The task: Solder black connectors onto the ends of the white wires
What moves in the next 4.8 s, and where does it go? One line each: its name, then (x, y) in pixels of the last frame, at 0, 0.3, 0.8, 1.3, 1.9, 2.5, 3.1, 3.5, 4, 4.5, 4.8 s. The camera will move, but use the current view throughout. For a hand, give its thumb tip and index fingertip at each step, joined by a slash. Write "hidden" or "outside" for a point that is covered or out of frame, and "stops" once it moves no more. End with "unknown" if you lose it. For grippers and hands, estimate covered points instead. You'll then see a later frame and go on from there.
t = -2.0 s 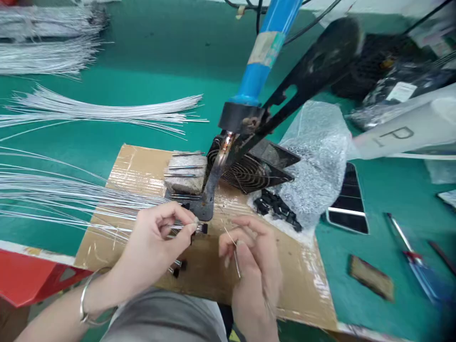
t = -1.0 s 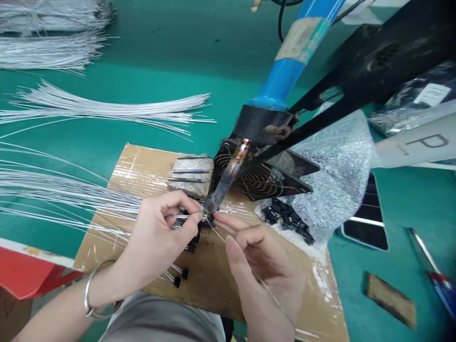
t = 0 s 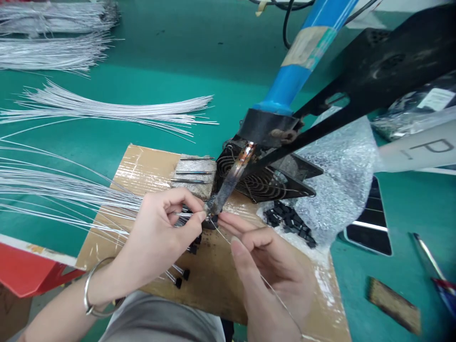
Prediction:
thin silver solder wire: (261, 276) (261, 277) (261, 277) (260, 278) (260, 280) (259, 279) (259, 279) (258, 277) (253, 277) stops
right hand: (234, 234)/(236, 254) (234, 232)/(237, 256) (232, 232)/(235, 253) (230, 231)/(234, 254) (230, 233)/(233, 253) (227, 233)/(231, 253) (228, 233)/(232, 253) (225, 233)/(230, 252) stops

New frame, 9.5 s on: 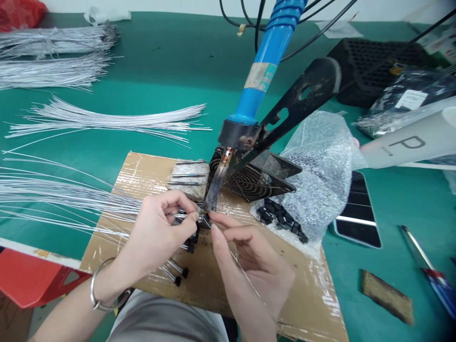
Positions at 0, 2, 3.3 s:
thin silver solder wire: (240, 268) hidden (375, 287)
left hand: (198, 215)/(195, 219) (157, 246)/(161, 199) unknown
right hand: (214, 227)/(217, 243) (328, 193)/(359, 200) (441, 311)/(374, 289)

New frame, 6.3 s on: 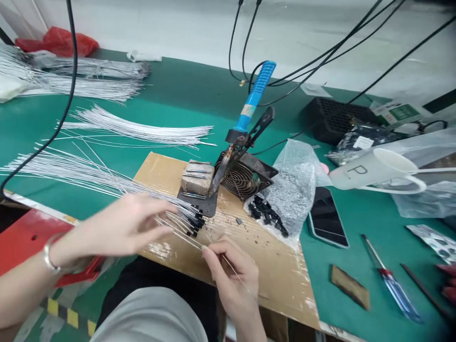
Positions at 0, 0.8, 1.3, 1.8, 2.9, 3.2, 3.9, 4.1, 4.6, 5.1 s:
thin silver solder wire: (227, 260) (237, 233) (228, 232) (227, 232) (226, 228) (227, 228) (227, 229) (227, 229) (231, 230) (227, 233)
small set of white wires: (114, 193) (145, 189) (144, 190) stops
left hand: (168, 226)/(175, 220) (200, 213)/(199, 219) (200, 214)/(198, 223) (199, 214)/(196, 226) (197, 217)/(195, 226) (198, 216)/(197, 225) (200, 215)/(196, 226) (199, 215)/(196, 226) (200, 212)/(197, 223) (199, 214)/(197, 226)
right hand: (206, 247)/(207, 266) (225, 217)/(212, 222) (209, 219)/(202, 216) (207, 219)/(202, 220) (209, 216)/(203, 222) (210, 215)/(204, 220) (211, 215)/(205, 223) (210, 214)/(205, 221) (216, 212)/(204, 214) (207, 219)/(203, 220)

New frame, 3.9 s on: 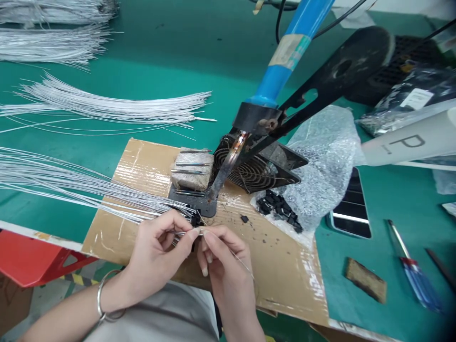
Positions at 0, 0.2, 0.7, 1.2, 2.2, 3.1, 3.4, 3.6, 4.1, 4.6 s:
thin silver solder wire: (229, 251) (229, 251) (235, 253) (229, 254) (230, 246) (231, 248) (231, 253) (230, 253) (275, 258) (274, 260)
left hand: (194, 228)/(190, 241) (193, 227)/(190, 240) (193, 225)/(190, 239) (193, 227)/(191, 244) (191, 234)/(191, 247) (191, 232)/(191, 244) (192, 231)/(192, 243) (193, 229)/(192, 243) (191, 224)/(193, 227) (189, 225)/(191, 231)
right hand: (207, 231)/(200, 239) (206, 231)/(200, 238) (214, 228)/(199, 227) (202, 235)/(198, 234) (205, 236)/(203, 245) (207, 236)/(202, 243) (208, 236)/(201, 239) (207, 235)/(200, 236) (242, 216)/(247, 216) (252, 217)/(250, 219)

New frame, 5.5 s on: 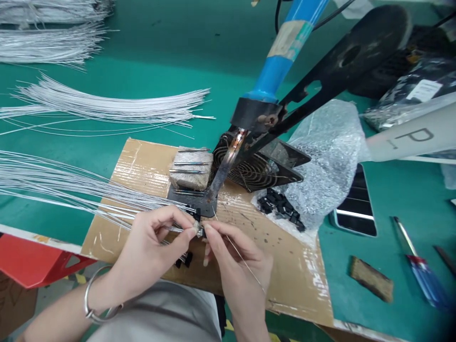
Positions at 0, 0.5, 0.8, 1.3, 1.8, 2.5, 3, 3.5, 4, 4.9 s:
thin silver solder wire: (242, 259) (244, 269) (238, 247) (252, 271) (250, 253) stops
small set of white wires: (114, 214) (115, 213) (115, 212) (117, 208) (120, 200) stops
small black connector: (203, 231) (205, 230) (206, 223) (208, 215) (207, 205) stops
left hand: (193, 227)/(195, 237) (195, 227)/(196, 234) (196, 221)/(197, 227) (198, 215)/(196, 221) (200, 204)/(199, 209) stops
right hand: (206, 226)/(202, 227) (221, 224)/(205, 220) (243, 234)/(228, 209) (234, 228)/(230, 248) (224, 215)/(229, 234) stops

